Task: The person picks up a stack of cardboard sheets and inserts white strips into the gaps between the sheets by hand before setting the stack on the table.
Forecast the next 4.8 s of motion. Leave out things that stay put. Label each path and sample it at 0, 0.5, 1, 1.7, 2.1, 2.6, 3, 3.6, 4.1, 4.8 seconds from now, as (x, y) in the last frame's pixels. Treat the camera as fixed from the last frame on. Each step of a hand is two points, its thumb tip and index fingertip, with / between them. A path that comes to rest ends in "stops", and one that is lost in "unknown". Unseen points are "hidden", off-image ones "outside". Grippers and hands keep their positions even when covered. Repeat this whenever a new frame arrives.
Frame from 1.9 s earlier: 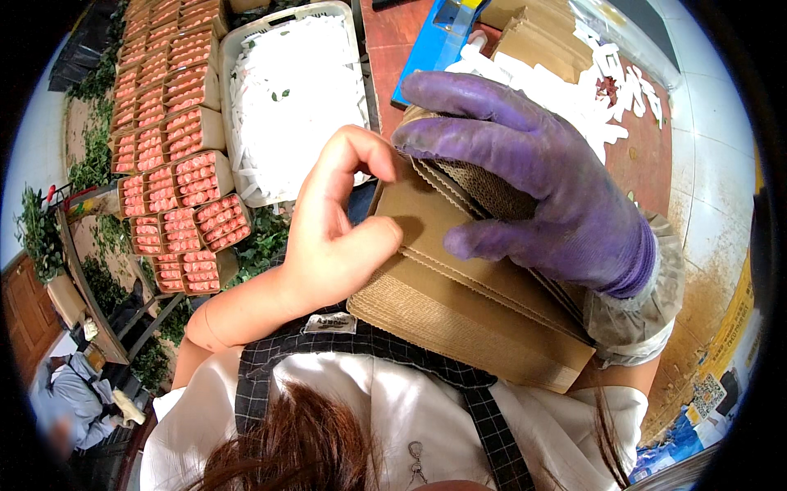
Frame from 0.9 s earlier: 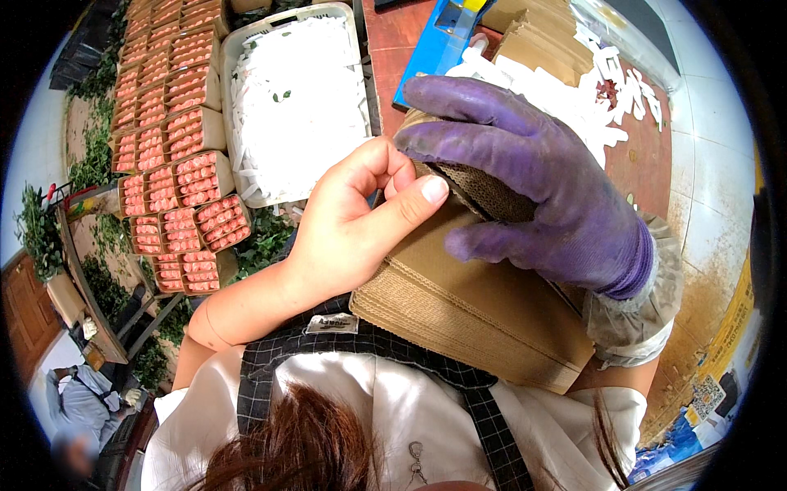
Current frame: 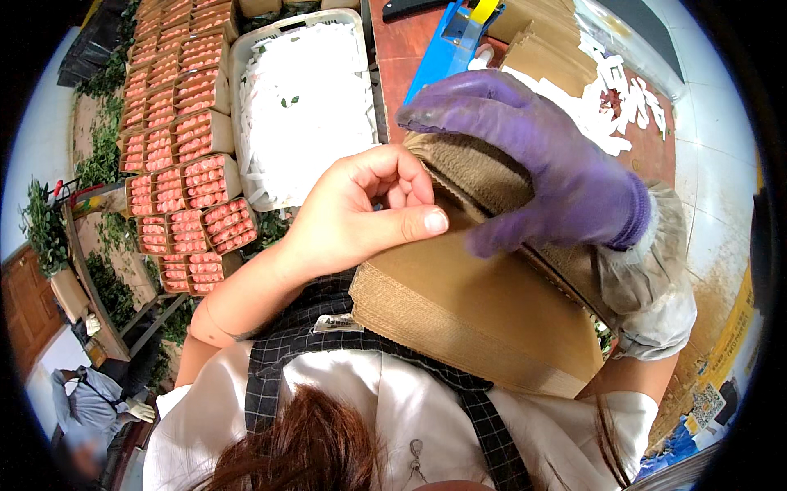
stack of brown corrugated cardboard sheets: (477, 266) (470, 254) (470, 254) (475, 255) stops
left hand: (441, 218)/(419, 205) (437, 212)/(396, 204) (443, 196)/(408, 204) (439, 190)/(402, 193) (442, 192)/(400, 191) (437, 190)/(395, 163) (423, 191)/(397, 173) (426, 189)/(402, 178) (403, 189)/(384, 165) (400, 195)/(391, 164)
right hand: (480, 234)/(418, 121) (467, 260)/(423, 105) (466, 257)/(421, 103) unknown

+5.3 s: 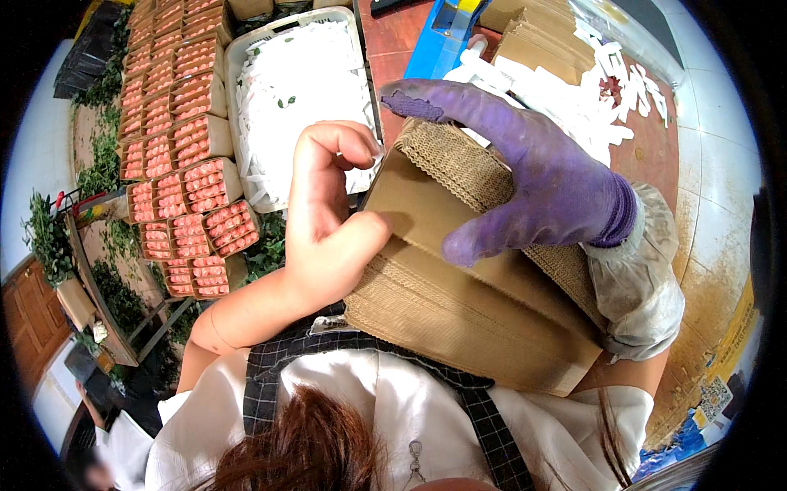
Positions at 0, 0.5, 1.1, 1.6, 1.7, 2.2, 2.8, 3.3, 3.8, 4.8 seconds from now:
left hand: (393, 181)/(371, 156) (421, 165)/(399, 172) (404, 198)/(383, 179) (407, 193)/(373, 166) (409, 193)/(376, 166) (424, 210)/(404, 199) (417, 172)/(386, 161) unknown

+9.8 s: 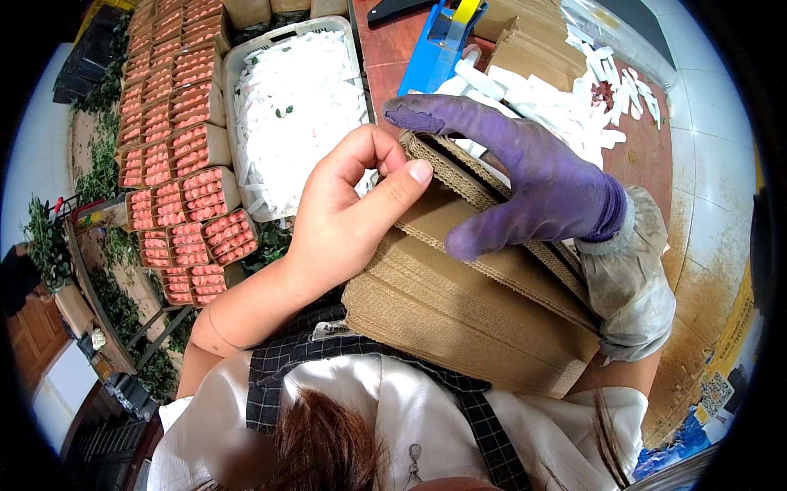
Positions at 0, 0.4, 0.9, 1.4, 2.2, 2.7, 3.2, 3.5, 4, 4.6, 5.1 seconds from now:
left hand: (427, 171)/(403, 180) (406, 188)/(398, 170) (425, 177)/(398, 183) (429, 174)/(400, 172) (426, 175)/(404, 176) (414, 189)/(396, 180) (422, 178)/(393, 186) (412, 183)/(398, 172) (410, 180)/(390, 169) (402, 185)/(392, 166) (414, 175)/(393, 169)

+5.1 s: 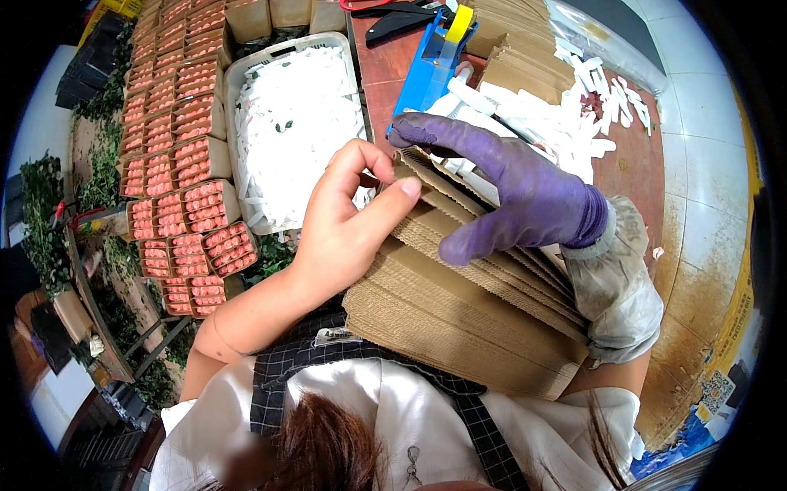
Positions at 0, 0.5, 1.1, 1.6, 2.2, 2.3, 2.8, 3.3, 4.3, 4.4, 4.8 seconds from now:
stack of brown corrugated cardboard sheets: (464, 275) (464, 276) (464, 279) (499, 238) (472, 255) (469, 262) (464, 290) (455, 299) (452, 300) (451, 300) (455, 294)
left hand: (409, 188)/(390, 182) (408, 185)/(387, 187) (369, 296)/(373, 209) (427, 240)/(416, 123) (421, 277)/(370, 186) (425, 286)/(368, 186) (384, 299)/(382, 319) (373, 277)/(353, 257) (397, 268)/(363, 259) stops
right hand: (450, 260)/(413, 127) (450, 262)/(410, 134) (480, 349)/(442, 218) (482, 273)/(463, 119) (457, 294)/(416, 153) (455, 301)/(412, 155) (454, 291)/(409, 165) (450, 296)/(405, 174) (448, 310)/(408, 172) (449, 310)/(408, 171) unknown

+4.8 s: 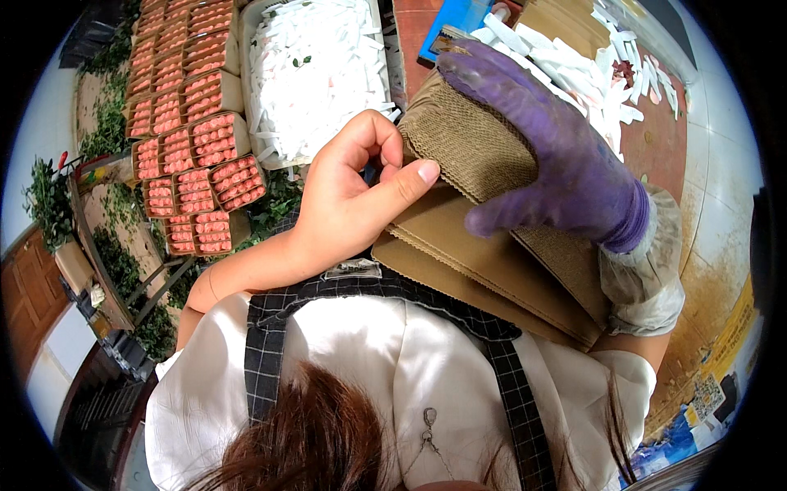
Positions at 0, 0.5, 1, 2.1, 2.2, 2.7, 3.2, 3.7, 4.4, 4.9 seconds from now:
left hand: (430, 174)/(392, 166) (439, 170)/(397, 162) (418, 162)/(403, 178) (433, 167)/(406, 205) (417, 175)/(386, 173) (432, 170)/(389, 146) (401, 175)/(372, 140) (378, 208)/(369, 164) (406, 257)/(367, 211) (410, 266)/(367, 211)

